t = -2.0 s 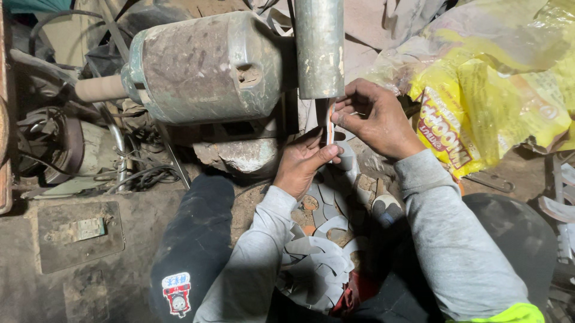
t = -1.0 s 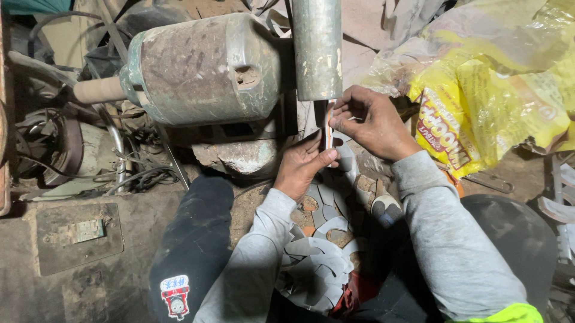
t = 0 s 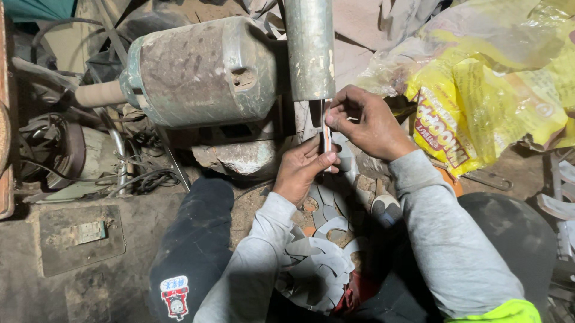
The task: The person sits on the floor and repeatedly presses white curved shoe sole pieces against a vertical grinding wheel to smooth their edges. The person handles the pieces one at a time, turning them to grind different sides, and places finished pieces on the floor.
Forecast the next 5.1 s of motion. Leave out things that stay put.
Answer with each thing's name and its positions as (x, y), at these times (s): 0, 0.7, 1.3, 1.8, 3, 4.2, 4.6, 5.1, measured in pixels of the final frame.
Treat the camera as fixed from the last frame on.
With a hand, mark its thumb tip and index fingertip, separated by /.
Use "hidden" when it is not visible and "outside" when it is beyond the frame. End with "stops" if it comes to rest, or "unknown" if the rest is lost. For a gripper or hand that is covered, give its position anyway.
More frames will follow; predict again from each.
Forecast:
white curved sole piece with orange-striped edge: (327, 130) (325, 157) (327, 135) (329, 152) (340, 148) (336, 132) (323, 131) (329, 150)
left hand: (332, 156)/(335, 137) (332, 185)/(331, 169) (333, 160)/(337, 145) (338, 186)/(330, 167) (326, 174)/(311, 161) (346, 172)/(329, 143) (336, 167)/(331, 142) (321, 178)/(309, 148)
right hand: (329, 120)/(332, 109) (326, 155)/(328, 144) (328, 121)/(333, 112) (330, 153)/(332, 141) (361, 152)/(358, 134) (348, 120)/(340, 118) (326, 125)/(330, 117) (343, 157)/(337, 148)

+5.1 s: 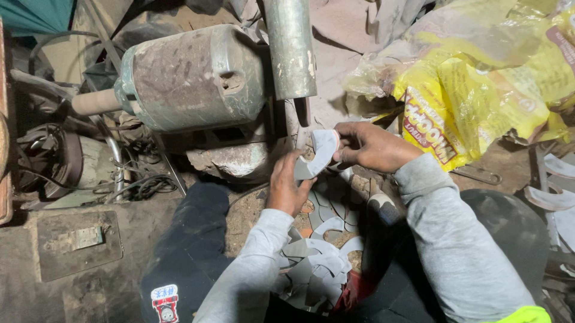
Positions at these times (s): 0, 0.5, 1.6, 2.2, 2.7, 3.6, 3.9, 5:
white curved sole piece with orange-striped edge: (322, 151) (320, 116) (321, 130) (315, 129) (319, 144) (325, 111) (324, 113) (319, 129)
left hand: (315, 179)/(302, 150) (329, 151)/(324, 134) (324, 165)/(307, 142) (326, 144)/(324, 142) (326, 180)/(313, 153) (332, 154)/(324, 131) (331, 152)/(327, 128) (327, 153)/(325, 130)
right hand: (334, 157)/(329, 149) (326, 128)/(324, 105) (330, 144)/(324, 122) (321, 116)/(323, 102) (328, 154)/(321, 129) (327, 129)/(327, 110) (327, 124)/(327, 107) (322, 125)/(325, 112)

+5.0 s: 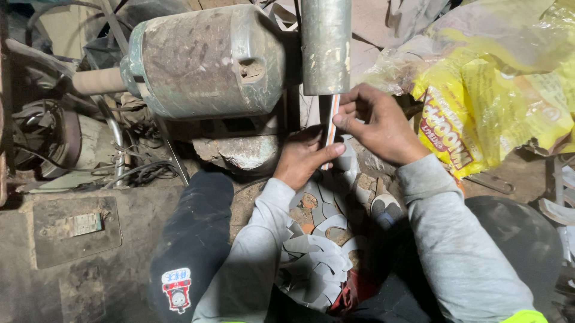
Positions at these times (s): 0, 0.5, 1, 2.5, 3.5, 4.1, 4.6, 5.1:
white curved sole piece with orange-striped edge: (332, 124) (323, 179) (305, 182) hidden (347, 131) (338, 137) stops
left hand: (340, 151)/(338, 125) (305, 209)/(309, 181) (313, 227)/(310, 213) (336, 194)/(326, 159) (346, 156)/(348, 146) (341, 143)/(347, 138) (344, 156)/(348, 150) (338, 144)/(346, 141)
right hand: (337, 121)/(341, 107) (354, 168)/(356, 157) (339, 183)/(339, 168) (342, 166)/(350, 156) (342, 95)/(345, 101) (336, 79)/(341, 84) (337, 91)/(343, 94) (333, 81)/(339, 86)

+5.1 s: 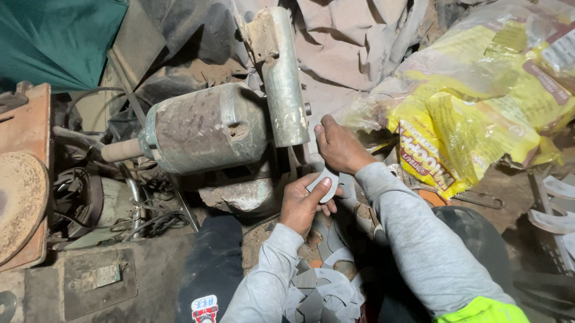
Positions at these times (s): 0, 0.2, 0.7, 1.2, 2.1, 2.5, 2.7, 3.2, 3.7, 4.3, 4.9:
white curved sole piece with orange-striped edge: (325, 176) (328, 178) (333, 163) (327, 160) (329, 165) (334, 163) (337, 171) (329, 170) (325, 173) (333, 166) (330, 166)
left hand: (327, 180)/(335, 176) (328, 183)/(336, 183) (371, 192)/(368, 202) (373, 191)/(375, 196) (378, 191)/(377, 200) (376, 187)/(379, 194) (357, 189)/(365, 193) (330, 176)/(341, 177) (322, 198)/(319, 184) (383, 189)/(380, 200) (378, 185)/(374, 194)
right hand: (316, 127)/(323, 129) (317, 130)/(323, 131) (322, 141)/(326, 144) (318, 142)/(323, 144) (323, 147)/(328, 147) (326, 140)/(332, 141) (325, 137)/(331, 137) (319, 123)/(327, 125) (336, 162)/(331, 154) (330, 144)/(333, 144) (323, 145)/(326, 144)

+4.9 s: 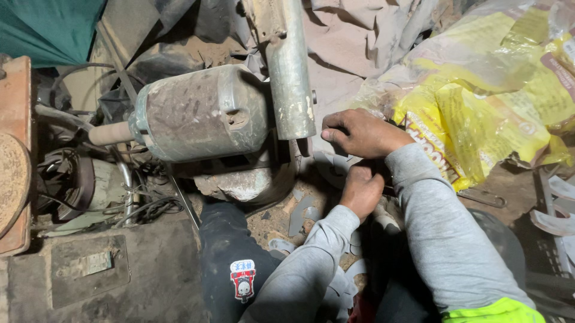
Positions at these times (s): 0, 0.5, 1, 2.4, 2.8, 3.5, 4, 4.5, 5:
white curved sole piece with orange-striped edge: (331, 156) (348, 160) (326, 157) (330, 150) (330, 152) (333, 156) (328, 148) (337, 168) (337, 165)
left hand: (379, 178)/(375, 187) (369, 174)/(373, 176) (333, 169)/(339, 169) (332, 156)/(339, 156) (334, 162)/(344, 161) (341, 167)/(347, 167) (332, 158)/(339, 159) (331, 185)/(324, 181) (334, 179)/(337, 178)
right hand: (325, 134)/(328, 134) (326, 124)/(330, 120) (321, 112)/(330, 114) (318, 117)/(329, 114) (320, 125)/(329, 118) (323, 132)/(332, 130) (316, 118)/(326, 110) (349, 145)/(342, 134) (351, 163)/(350, 157)

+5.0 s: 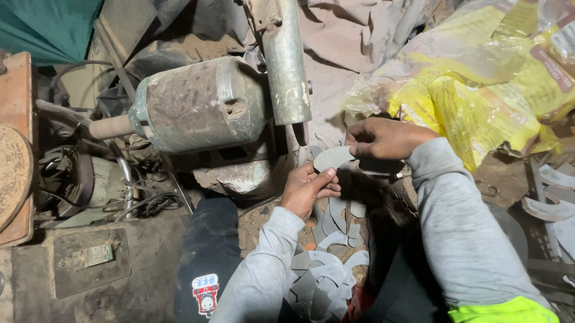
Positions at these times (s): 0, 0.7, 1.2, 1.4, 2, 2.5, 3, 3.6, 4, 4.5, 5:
white curved sole piece with orange-striped edge: (334, 158) (341, 148) (337, 146) (343, 148) (333, 145) (322, 136) (320, 129) (319, 129) (319, 120) (316, 115) (326, 148)
left hand: (331, 172)/(334, 170) (355, 170)/(361, 176) (354, 165)/(360, 170) (356, 172)/(359, 178) (367, 173)/(370, 173) (384, 163)/(390, 152) (382, 155)/(389, 146) (348, 164)/(348, 173) (332, 157)/(334, 163) (325, 150)/(332, 150) (376, 173)/(380, 179)
right hand: (347, 155)/(346, 150) (321, 121)/(327, 125) (320, 115)/(327, 112) (321, 122)/(328, 123) (333, 127)/(348, 131) (325, 124)/(332, 126) (323, 117)/(332, 121) (323, 122)/(334, 122) (317, 114)/(327, 113) (315, 106)/(324, 108) (329, 145)/(343, 145)

